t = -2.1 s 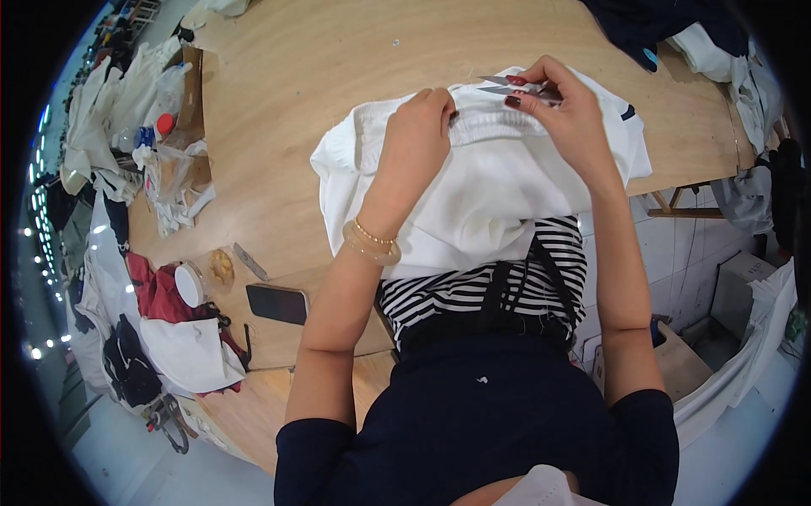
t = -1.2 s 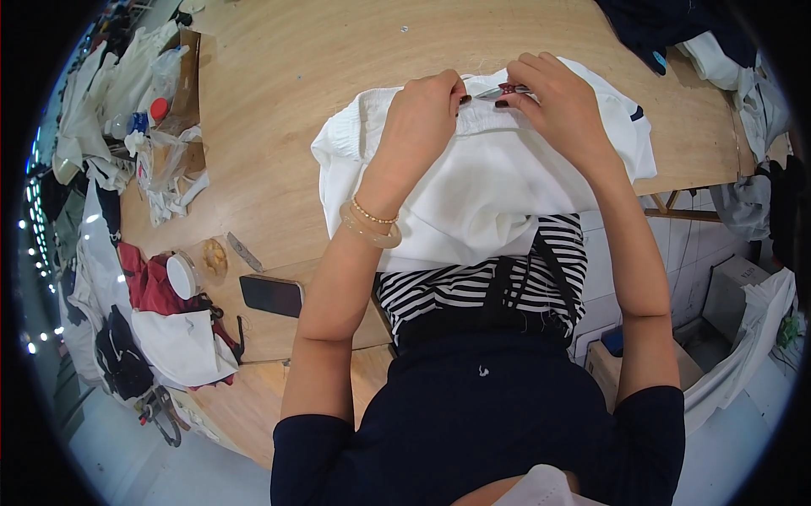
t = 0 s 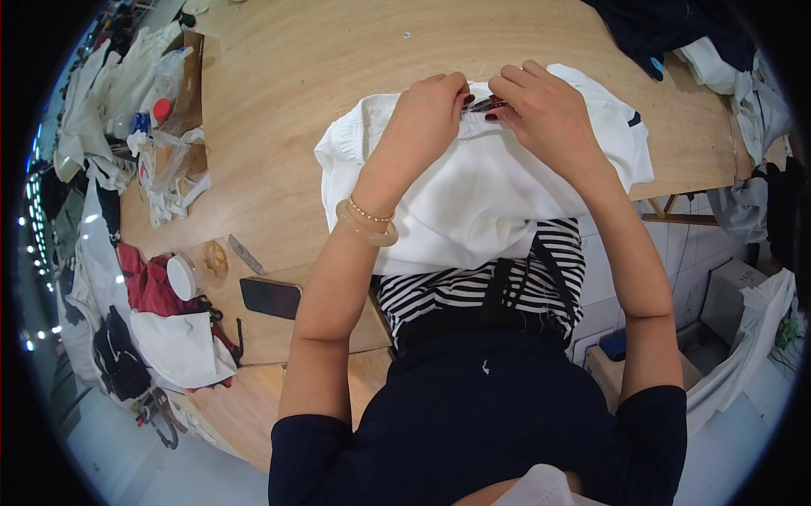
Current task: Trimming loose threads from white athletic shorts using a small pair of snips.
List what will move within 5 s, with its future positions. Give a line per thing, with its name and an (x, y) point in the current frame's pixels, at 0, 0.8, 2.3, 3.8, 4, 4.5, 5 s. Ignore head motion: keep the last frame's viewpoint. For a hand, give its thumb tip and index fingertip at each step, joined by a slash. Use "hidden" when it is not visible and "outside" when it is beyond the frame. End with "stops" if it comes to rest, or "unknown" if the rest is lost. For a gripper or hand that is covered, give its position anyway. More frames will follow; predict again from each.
small red thread snips: (488, 104) (533, 98) (471, 111) (540, 85) (538, 84) (536, 84) (507, 119)
left hand: (462, 92)/(460, 95) (439, 147)/(430, 142) (438, 112)/(440, 118) (403, 105)/(395, 96) (468, 137)/(459, 121) (455, 130)/(457, 126) (455, 109)/(457, 110)
right hand: (502, 109)/(500, 97) (530, 107)/(544, 103) (490, 115)/(490, 106) (537, 87)/(538, 93) (536, 87)/(537, 93) (536, 88)/(537, 95) (514, 129)/(522, 117)

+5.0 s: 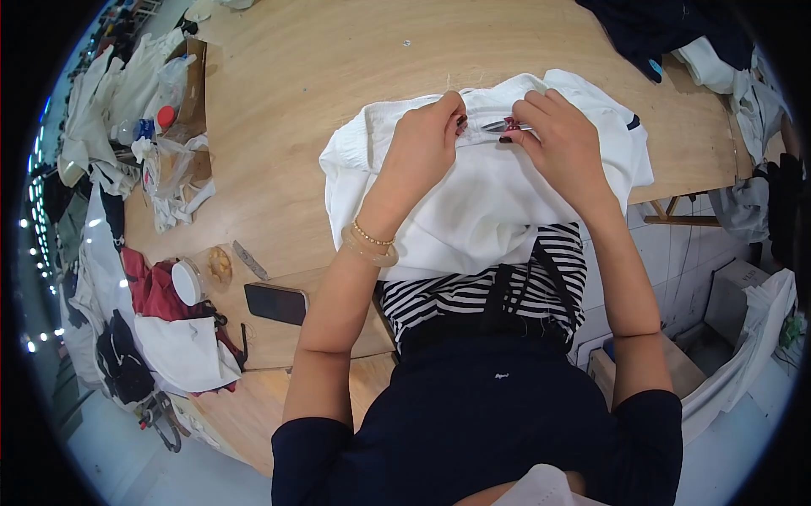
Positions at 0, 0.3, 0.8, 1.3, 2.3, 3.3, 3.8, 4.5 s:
small red thread snips: (506, 125) (498, 127) (495, 127) (516, 123) (502, 122) (502, 122) (494, 120) (554, 100)
left hand: (455, 116)/(457, 117) (455, 117)/(457, 117) (455, 116)/(457, 116) (464, 128)/(462, 123) (460, 113)/(454, 116) (456, 112)/(452, 115) (451, 110)/(448, 110) (531, 274)/(541, 257)
right hand: (513, 135)/(521, 123) (510, 135)/(511, 124) (505, 134)/(507, 123) (518, 134)/(532, 121) (504, 128)/(518, 125) (504, 130)/(518, 122) (497, 126)/(508, 116) (549, 97)/(549, 99)

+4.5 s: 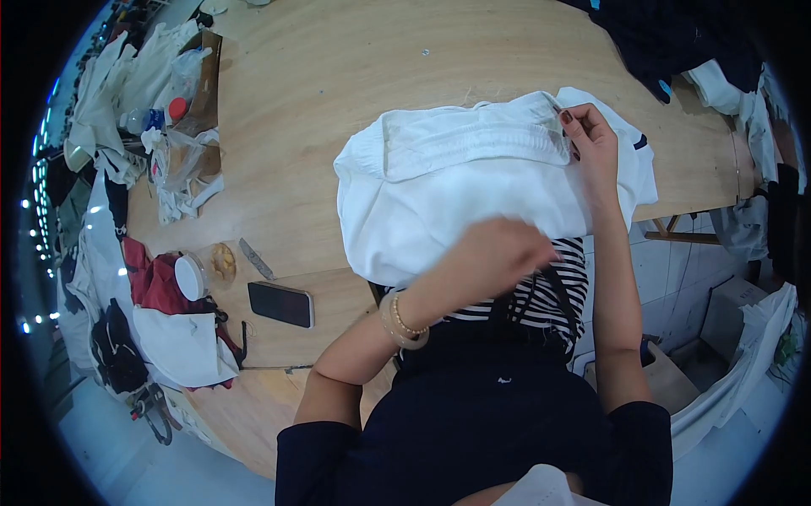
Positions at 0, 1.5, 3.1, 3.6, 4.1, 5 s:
white athletic shorts: (484, 187) (469, 160) (489, 174) (488, 175) (484, 175) (477, 173)
small red thread snips: (565, 118) (659, 83) (551, 79) (523, 134) (492, 133) (535, 113)
left hand: (535, 287)/(546, 270) (294, 121)/(325, 117) (470, 122)/(468, 119) (467, 120)/(464, 117) (472, 124)/(465, 120) (353, 83)/(347, 72)
right hand: (561, 114)/(560, 116) (636, 92)/(621, 85) (555, 93)/(556, 91) (517, 142)/(532, 140) (493, 141)/(501, 140) (531, 127)/(547, 131)

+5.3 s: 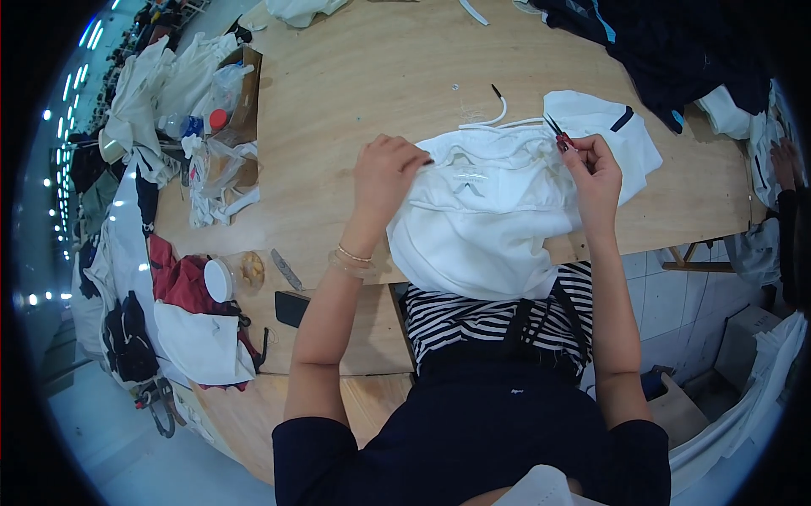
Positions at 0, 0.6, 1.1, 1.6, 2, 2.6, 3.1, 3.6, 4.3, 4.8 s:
small red thread snips: (563, 138) (575, 129) (515, 134) (437, 151) (475, 109) (446, 167) (446, 162) (447, 170) (669, 198) (639, 187)
left hand: (416, 160)/(421, 144) (423, 162)/(414, 167) (422, 167)/(422, 169) (427, 176)/(428, 178) (430, 181)/(427, 179) (434, 185)/(430, 185) (436, 184)/(431, 182) (422, 195)/(418, 187) (384, 131)/(364, 105) (376, 217)/(359, 193)
right hand: (564, 149)/(570, 151) (579, 140)/(573, 136) (523, 141)/(513, 142) (442, 157)/(437, 139) (479, 118)/(480, 126) (451, 169)/(467, 183) (445, 166)/(461, 177) (444, 170)/(457, 182) (658, 185)/(654, 197) (641, 200)/(649, 181)

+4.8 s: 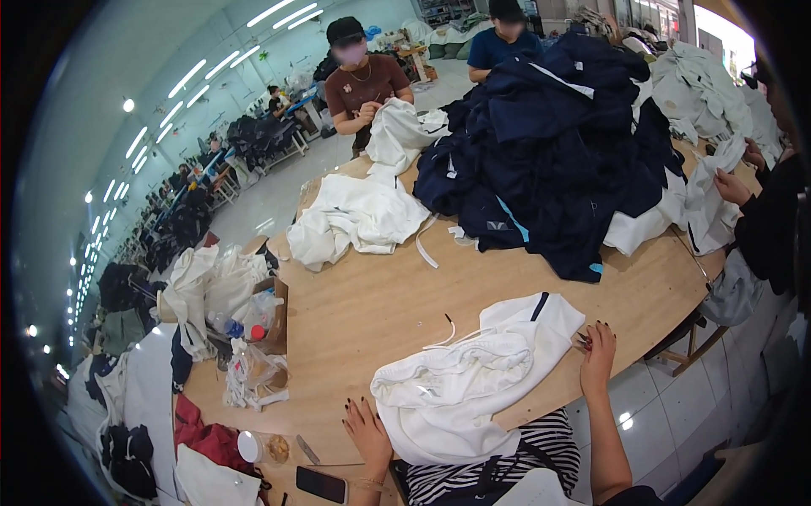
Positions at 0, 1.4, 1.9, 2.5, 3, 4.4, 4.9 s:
small red thread snips: (584, 340) (583, 348) (592, 341) (588, 342) (583, 343) (595, 342) (599, 330)
left hand: (378, 419)/(364, 402) (383, 427)/(373, 409) (386, 428)/(377, 409) (382, 430)/(376, 410) (381, 426)/(373, 404) (361, 424)/(350, 403) (361, 420)/(349, 402)
right hand: (590, 349)/(591, 330) (590, 353)/(589, 335) (596, 347)/(595, 332) (593, 346)/(592, 334) (592, 346)/(591, 332) (602, 342)/(599, 330) (605, 336)/(600, 321)

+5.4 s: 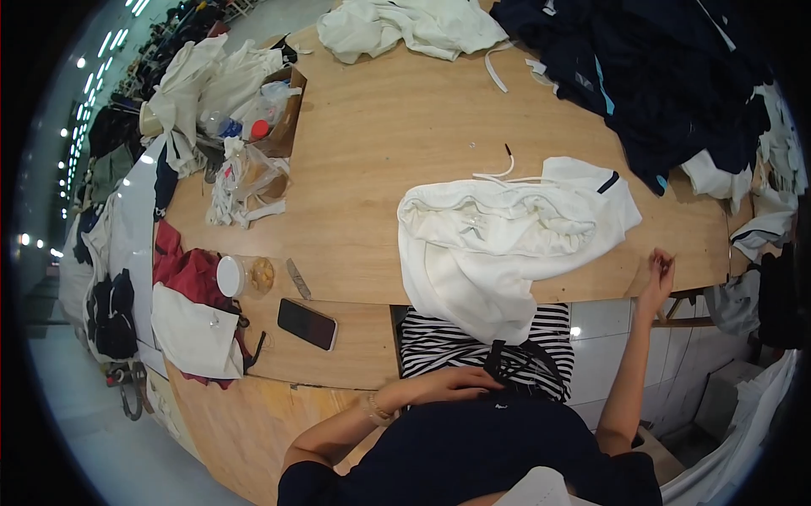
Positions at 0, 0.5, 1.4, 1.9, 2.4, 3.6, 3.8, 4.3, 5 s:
small red thread snips: (661, 266) hidden hidden (567, 277) (603, 205) (586, 205) (595, 197) outside (679, 8)
left hand: (484, 394)/(499, 390) (463, 351)/(475, 348) (477, 342)/(488, 338) (490, 307)/(499, 301) (490, 344)/(494, 339) (520, 306)/(542, 277) (418, 178)/(421, 116) (306, 121)/(274, 67) (343, 155)/(307, 87)
right hand: (651, 260)/(652, 249) (529, 385)/(523, 370) (523, 356)/(524, 347) (548, 286)/(542, 285) (583, 206)/(579, 209) (580, 199)/(580, 208) (590, 194)/(584, 197) outside (651, 13)/outside

